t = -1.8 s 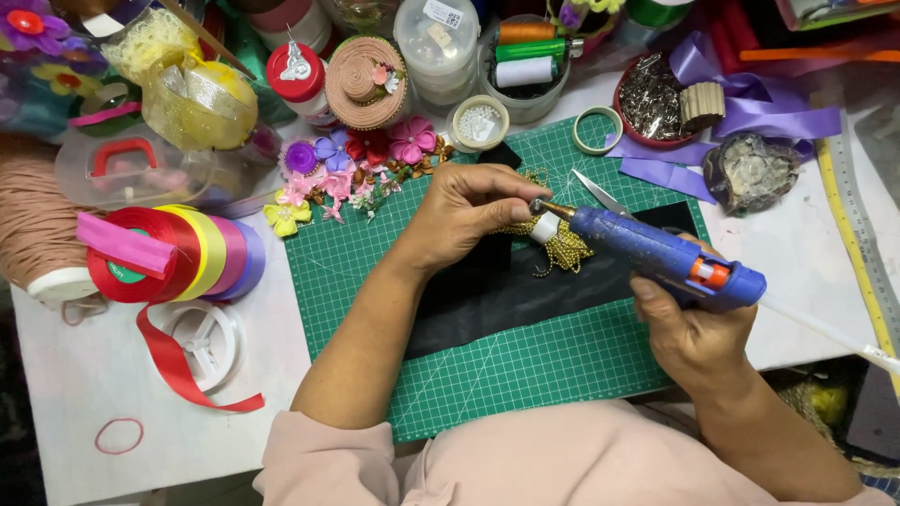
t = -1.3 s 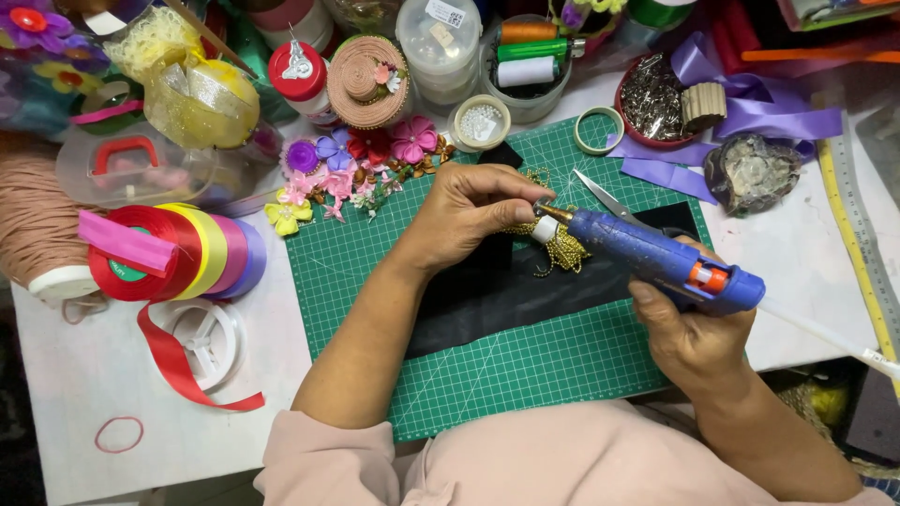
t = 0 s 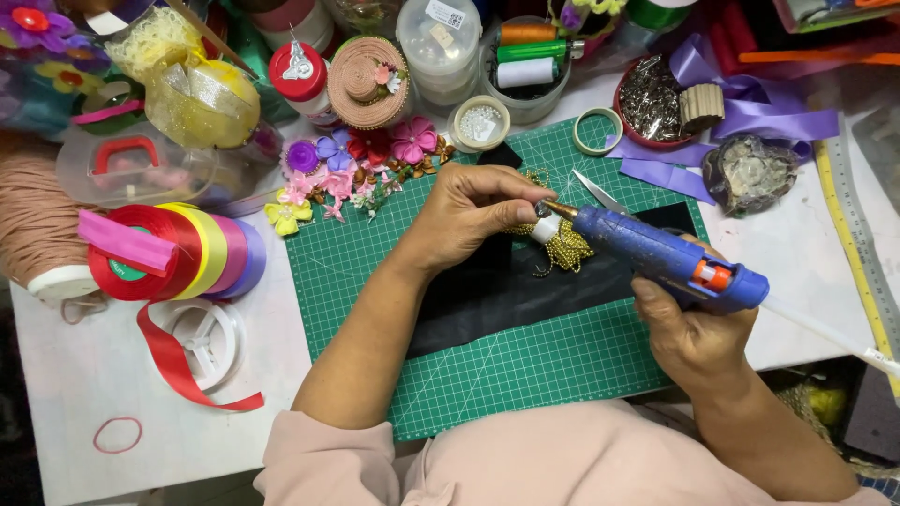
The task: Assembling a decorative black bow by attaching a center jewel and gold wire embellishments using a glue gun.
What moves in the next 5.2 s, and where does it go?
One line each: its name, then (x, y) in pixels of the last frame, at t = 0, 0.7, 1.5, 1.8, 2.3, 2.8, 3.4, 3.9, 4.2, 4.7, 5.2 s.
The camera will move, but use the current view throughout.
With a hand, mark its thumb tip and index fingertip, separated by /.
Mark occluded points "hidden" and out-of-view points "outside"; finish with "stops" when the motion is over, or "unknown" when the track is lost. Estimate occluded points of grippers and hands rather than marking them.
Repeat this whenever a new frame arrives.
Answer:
blue glue gun: (674, 261) (684, 262) (768, 230) (841, 209) (819, 209) (830, 218) stops
round silver jewel: (541, 208) (540, 204) (508, 184) (489, 175) (499, 184) (516, 207) (544, 248) (536, 236) (529, 226) (593, 165) (582, 173)
black bow with gold bead trim: (502, 156) (502, 156) (502, 156) (502, 156) (502, 156) (502, 156) (502, 156) (502, 156) (502, 156) (502, 156) (474, 193)
left hand: (538, 214)/(548, 194) (534, 209)/(545, 190) (503, 189)/(512, 175) (485, 183)/(497, 166) (490, 192)/(507, 173) (508, 217)/(527, 204) (536, 245)/(555, 222) (528, 231)/(554, 211) (519, 225)/(547, 204) (482, 169)/(477, 155) (467, 210)/(459, 193)
right hand: (639, 282)/(662, 250) (647, 283)/(672, 251) (730, 245)/(740, 245) (810, 222)/(803, 223) (800, 274)/(826, 302) (576, 241)/(595, 185) (537, 276)/(533, 231) (533, 263)/(527, 222) (524, 253)/(519, 215) (574, 183)/(586, 141) (564, 183)/(582, 144)

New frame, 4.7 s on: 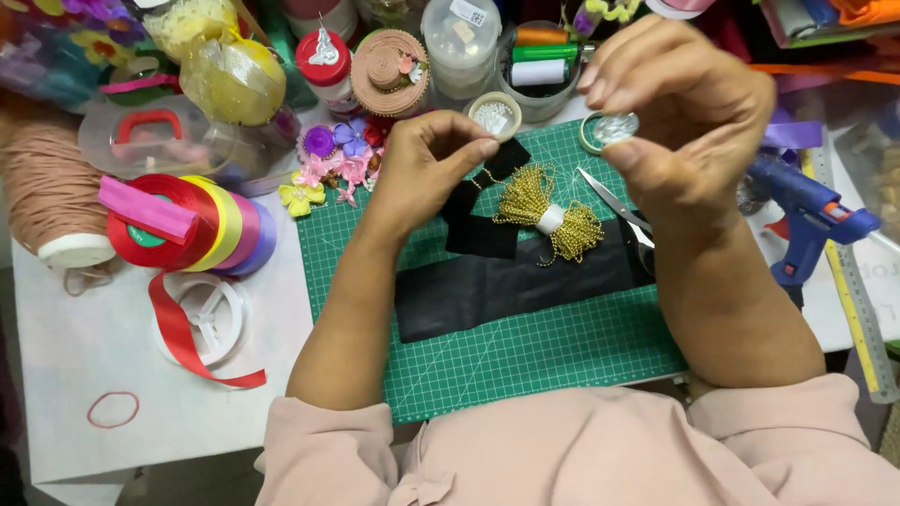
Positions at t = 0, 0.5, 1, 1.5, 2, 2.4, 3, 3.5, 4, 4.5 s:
round silver jewel: (615, 128) (605, 134) hidden hidden hidden hidden hidden hidden (476, 104) (499, 114)
black bow with gold bead trim: (484, 179) (482, 177) (462, 114) (474, 118) (490, 109) (490, 113) (493, 112) (484, 98) (474, 85) (493, 91)
left hand: (498, 150)/(494, 136) (476, 197)/(469, 181) (458, 139)/(456, 116) (474, 152)/(464, 111) (484, 147)/(476, 117) (491, 149)/(479, 118) (487, 146)/(479, 122) (481, 126)/(465, 114) (463, 114)/(449, 100) (492, 123)/(481, 98)
right hand: (597, 143)/(608, 107) (588, 142)/(606, 108) (513, 136)/(522, 131) (500, 134)/(505, 130) (505, 126)/(512, 122) (504, 126)/(506, 121) (498, 119)/(503, 117) (491, 116)/(500, 105) (503, 117)/(498, 99) (509, 117)/(506, 88)

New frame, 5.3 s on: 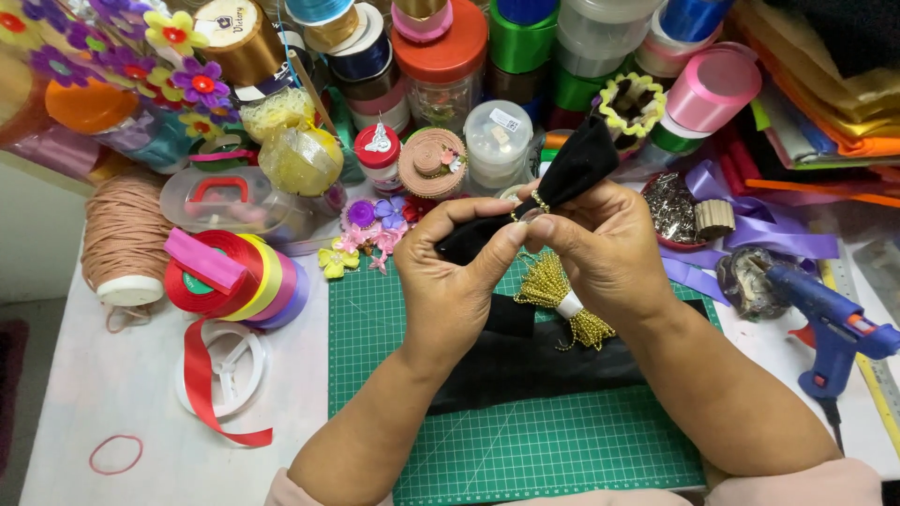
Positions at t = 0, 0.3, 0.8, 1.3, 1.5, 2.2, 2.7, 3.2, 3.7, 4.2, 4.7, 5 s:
left hand: (523, 224)/(515, 208) (519, 223)/(513, 209) (520, 224)/(519, 199) (524, 228)/(512, 204) (523, 233)/(513, 206) (519, 223)/(505, 203) (532, 236)/(520, 214) (533, 239)/(521, 212) (520, 224)/(503, 201) (506, 214)/(474, 171) (527, 242)/(483, 153) (537, 248)/(462, 152)
right hand: (533, 225)/(530, 193) (531, 222)/(526, 194) (540, 209)/(533, 189) (533, 218)/(531, 202) (532, 223)/(528, 207) (525, 221)/(527, 208) (531, 222)/(528, 209) (530, 223)/(525, 204) (527, 219)/(526, 210) (526, 208)/(519, 207) (543, 205)/(548, 200) (549, 212)/(554, 214)

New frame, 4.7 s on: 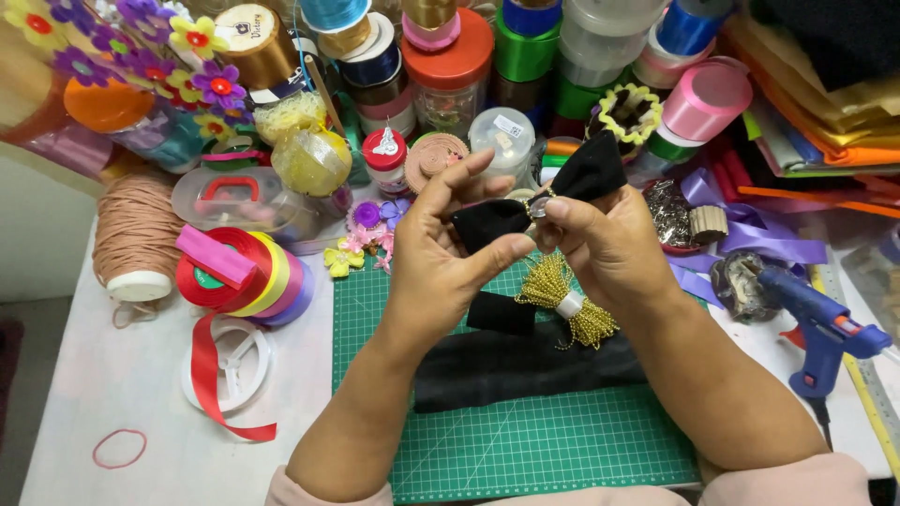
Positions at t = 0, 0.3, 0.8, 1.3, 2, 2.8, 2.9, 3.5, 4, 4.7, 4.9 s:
round silver jewel: (539, 208) (544, 211) (532, 193) (554, 228) (554, 226) (554, 224) (564, 215) (581, 240) hidden hidden hidden
black bow with gold bead trim: (539, 207) (544, 209) (532, 191) (547, 226) (538, 220) (554, 216) (564, 208) (582, 230) (580, 224) (564, 221) (560, 222)
left hand: (532, 236)/(491, 153) (541, 242)/(473, 151) (515, 194)/(507, 179) (540, 224)/(538, 204) (535, 220)/(528, 209) (555, 229)/(481, 158) (559, 231)/(478, 147) (570, 252)/(543, 188) (585, 267)/(565, 218) (562, 231)/(546, 224) (548, 221)/(539, 220)
right hand: (546, 204)/(551, 200) (552, 209)/(557, 212) (628, 186)/(661, 106) (553, 240)/(569, 222) (541, 224)/(552, 223) (563, 232)/(584, 168) (575, 222)/(595, 161) (575, 248)/(582, 216) (574, 241)/(576, 215) (560, 235)/(558, 220) (554, 240)/(553, 219)

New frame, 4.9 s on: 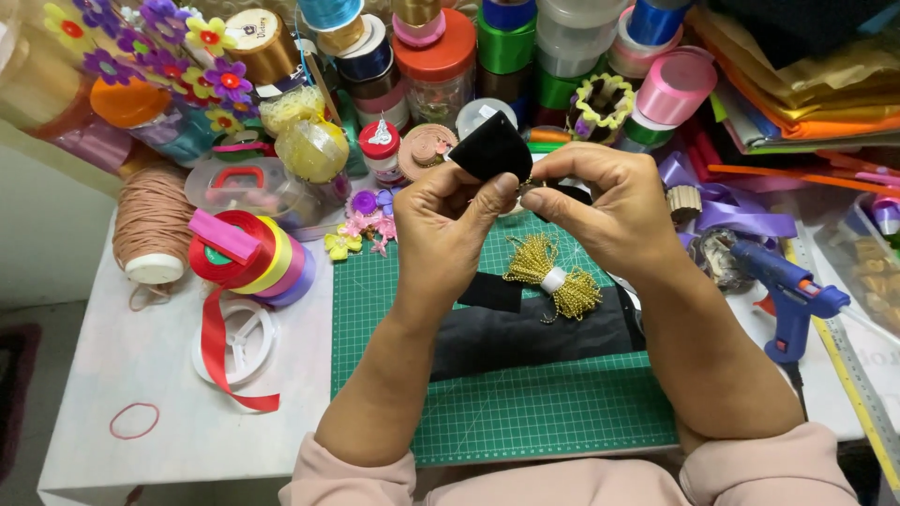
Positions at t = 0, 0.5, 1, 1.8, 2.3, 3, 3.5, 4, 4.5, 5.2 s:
round silver jewel: hidden (537, 186) (536, 195) (542, 217) (545, 216) (536, 202) (533, 205) (526, 221) (516, 215) (518, 207)
black bow with gold bead trim: (526, 179) (534, 183) (535, 191) (541, 212) (544, 211) (533, 192) (529, 187) (526, 212) (516, 205) (518, 198)
left hand: (514, 176)/(507, 177) (479, 161)/(482, 136) (493, 174)/(470, 121) (519, 192)/(513, 141) (509, 183)/(484, 171) (519, 174)/(522, 154) (530, 177)/(531, 162) (529, 183)/(532, 180) (517, 176)/(518, 193) (513, 178)/(517, 177)
right hand: (522, 195)/(521, 178) (529, 190)/(528, 187) (527, 204)/(531, 199) (539, 168)/(545, 149) (540, 164)/(559, 151) (538, 164)/(552, 155) (536, 174)/(546, 148) (556, 176)/(579, 115) (538, 180)/(605, 86) (551, 169)/(622, 90)

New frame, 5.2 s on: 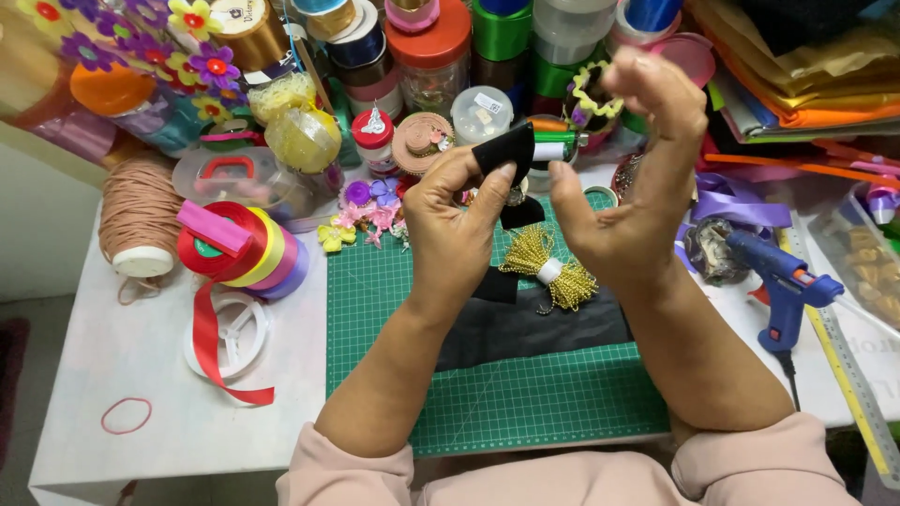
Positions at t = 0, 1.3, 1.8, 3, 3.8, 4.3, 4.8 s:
round silver jewel: (515, 195) (535, 198) hidden hidden (293, 157) (331, 136) (465, 136)
black bow with gold bead trim: (515, 187) (534, 186) (514, 167) (386, 171) (293, 155) (331, 134) (465, 135)
left hand: (509, 165)/(513, 165) (525, 170)/(531, 149) (528, 170)/(533, 150) (344, 128)/(363, 120) (263, 138)/(239, 93) (292, 129)/(272, 85) (432, 141)/(413, 109)
right hand: (549, 157)/(622, 73) (543, 146)/(556, 140) (536, 153)/(549, 159) (526, 167)/(521, 163) (474, 149)/(480, 80) (478, 133)/(482, 80) (545, 112)/(517, 107)

